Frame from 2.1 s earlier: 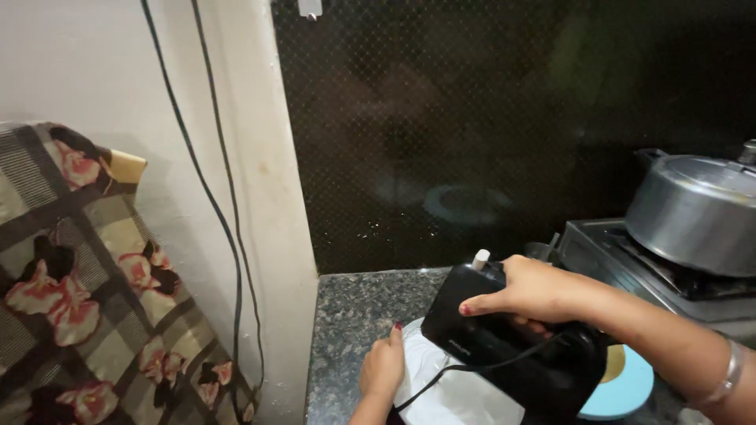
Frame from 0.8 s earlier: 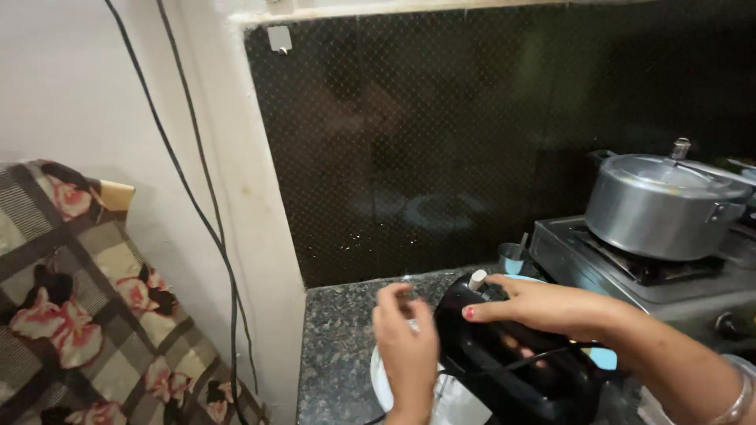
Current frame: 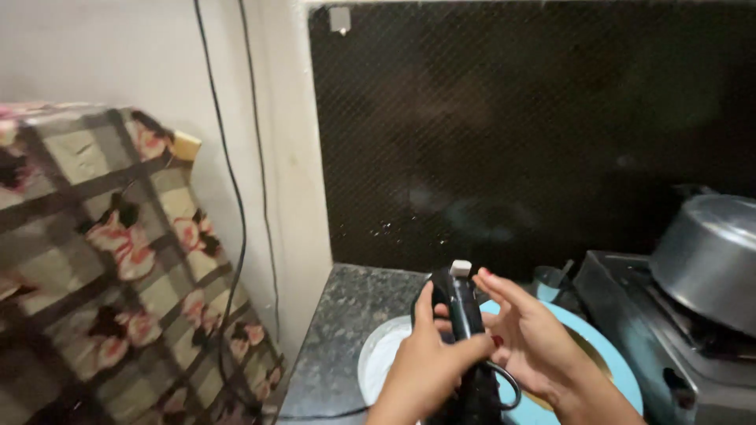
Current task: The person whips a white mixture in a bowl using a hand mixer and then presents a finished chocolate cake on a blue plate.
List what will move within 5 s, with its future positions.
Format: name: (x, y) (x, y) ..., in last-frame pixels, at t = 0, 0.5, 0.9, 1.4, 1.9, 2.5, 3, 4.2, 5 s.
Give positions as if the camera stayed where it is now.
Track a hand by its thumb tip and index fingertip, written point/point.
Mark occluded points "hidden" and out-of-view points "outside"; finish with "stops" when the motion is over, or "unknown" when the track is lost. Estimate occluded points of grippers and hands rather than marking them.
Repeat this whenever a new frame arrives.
black electric hand mixer: (465, 348) (427, 360) (412, 363) (394, 338) (413, 331) (428, 366) (391, 374) (427, 325) (404, 368)
left hand: (488, 337)/(427, 281) (446, 336)/(412, 295) (421, 340)/(419, 299) (402, 293)/(404, 270) (431, 290)/(408, 257) (439, 323)/(421, 288) (398, 345)/(392, 305) (443, 281)/(429, 257) (414, 335)/(403, 297)
right hand: (491, 277)/(456, 278) (479, 288)/(444, 290) (496, 309)/(482, 309) (490, 346)/(475, 340) (498, 335)/(470, 332) (498, 332)/(469, 330) (494, 331)/(467, 328) (505, 326)/(473, 325) (502, 327)/(471, 327)

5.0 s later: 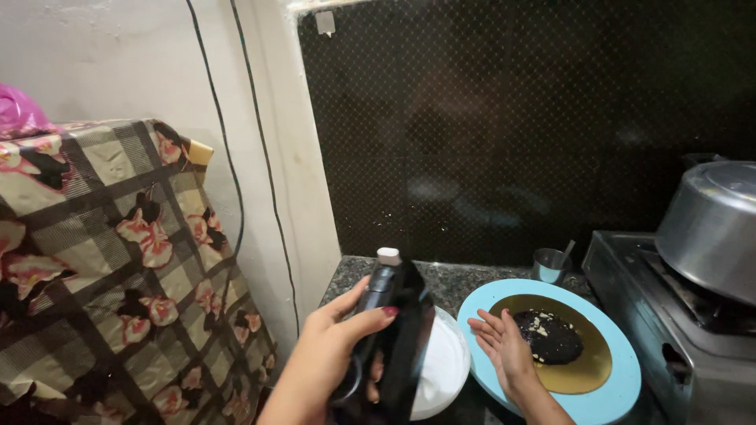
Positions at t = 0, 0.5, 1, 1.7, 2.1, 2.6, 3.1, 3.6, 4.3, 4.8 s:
black electric hand mixer: (384, 345) (353, 329) (391, 313) (371, 333) (393, 317) (380, 339) (376, 320) (403, 329) (420, 344) (437, 344)
left hand: (390, 312)/(387, 277) (354, 285)/(361, 268) (402, 266)/(403, 256) (375, 293)/(376, 266) (406, 271)/(400, 253) (387, 302)/(384, 276) (384, 272)/(389, 255) (414, 284)/(394, 258) (407, 308)/(412, 310) (345, 328)/(345, 330)
right hand: (508, 311)/(478, 312) (508, 312)/(479, 313) (508, 313)/(480, 313) (490, 317)/(482, 313) (485, 322)/(481, 313) (485, 325)/(479, 317) (482, 326)/(479, 317) (491, 325)/(484, 316) (417, 280)/(406, 314) (410, 314)/(443, 324)

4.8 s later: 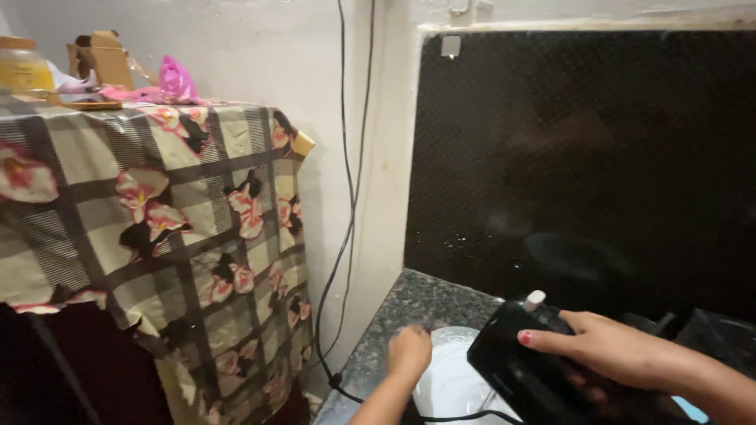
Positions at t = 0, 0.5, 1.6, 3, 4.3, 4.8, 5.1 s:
black electric hand mixer: (549, 372) (519, 342) (535, 349) (499, 351) (531, 357) (531, 351) (525, 343)
left hand: (425, 331)/(421, 333) (419, 335)/(420, 346) (438, 326)/(444, 325) (449, 328)/(458, 330) (425, 359)/(421, 350) (422, 363)/(416, 365) (420, 331)/(414, 340)
right hand: (528, 334)/(555, 354) (496, 299)/(520, 327) (530, 326)/(559, 347) (496, 343)/(517, 341) (525, 322)/(551, 340) (517, 314)/(548, 338) (511, 308)/(539, 329)

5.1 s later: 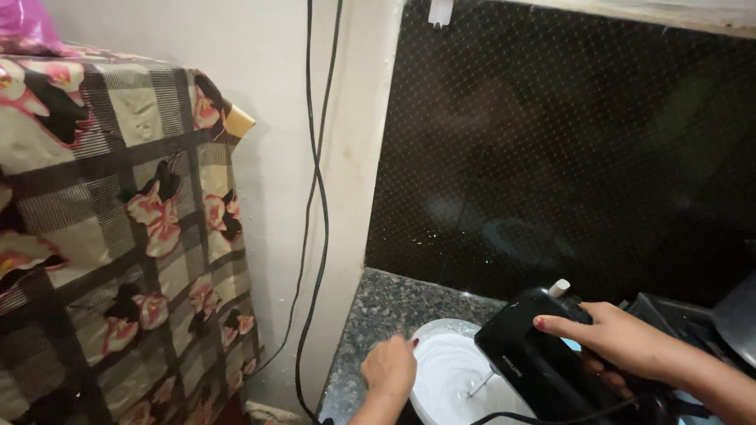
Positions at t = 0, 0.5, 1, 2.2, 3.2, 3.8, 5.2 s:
black electric hand mixer: (558, 360) (550, 349) (530, 345) (565, 364) (532, 346) (537, 354) (535, 348)
left hand: (411, 343)/(402, 351) (412, 330)/(400, 331) (411, 329)/(392, 324) (412, 329)/(396, 325) stops
right hand: (541, 321)/(566, 341) (534, 308)/(557, 330) (505, 302)/(529, 329) (546, 324)/(568, 347) (499, 296)/(528, 328) (505, 304)/(532, 337) (499, 298)/(525, 323)

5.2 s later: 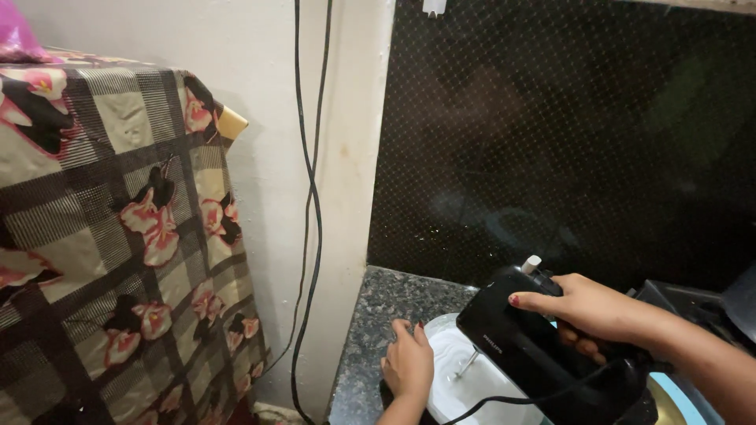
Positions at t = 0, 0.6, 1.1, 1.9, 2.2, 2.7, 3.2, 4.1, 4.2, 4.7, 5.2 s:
black electric hand mixer: (549, 346) (556, 353) (581, 363) (559, 339) (544, 340) (553, 354) (556, 351) (559, 354) (568, 353) (559, 351) (543, 357)
left hand: (419, 326)/(406, 327) (422, 328)/(409, 327) (419, 325)/(409, 324) (447, 311)/(431, 310) (436, 306)/(422, 310) (410, 334)/(401, 326) (417, 330)/(405, 318) (419, 332)/(405, 312) stops
right hand: (510, 295)/(538, 319) (516, 304)/(542, 326) (548, 318)/(568, 339) (552, 316)/(592, 341) (529, 308)/(565, 334) (543, 326)/(584, 355) (538, 324)/(565, 337) (542, 330)/(567, 333) (551, 334)/(578, 333) (546, 334)/(564, 329) (525, 333)/(576, 359)

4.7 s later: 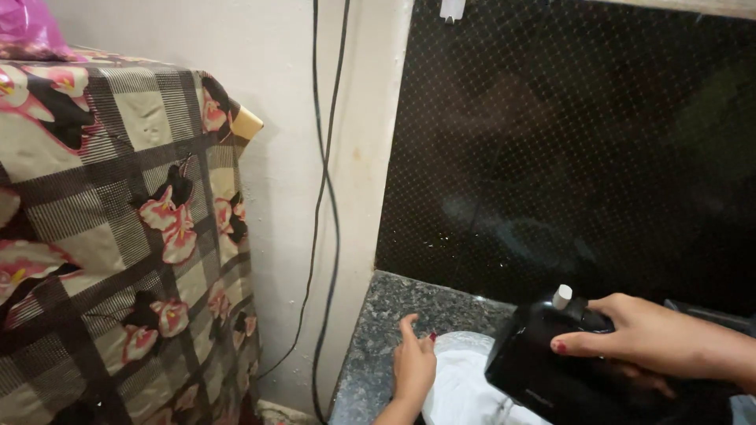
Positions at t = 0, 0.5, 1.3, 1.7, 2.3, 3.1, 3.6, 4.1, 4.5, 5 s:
black electric hand mixer: (575, 365) (558, 370) (596, 384) (593, 391) (605, 405) (582, 379) (630, 404) (620, 404) (608, 408) (640, 420)
left hand: (428, 340)/(413, 317) (430, 340)/(414, 316) (430, 371)/(416, 345) (429, 403)/(408, 380) (426, 362)/(417, 336) (428, 365)/(408, 356) (433, 361)/(416, 348) (419, 383)/(405, 386) (420, 370)/(405, 370) (425, 359)/(403, 352)
right hand: (562, 347)/(580, 342) (540, 344)/(592, 374) (567, 335)/(593, 360) (560, 345)/(590, 372) (598, 388)/(628, 397) (572, 346)/(620, 381) (628, 367)/(684, 405) (611, 367)/(658, 393) (588, 360)/(638, 392) (628, 387)/(683, 414)

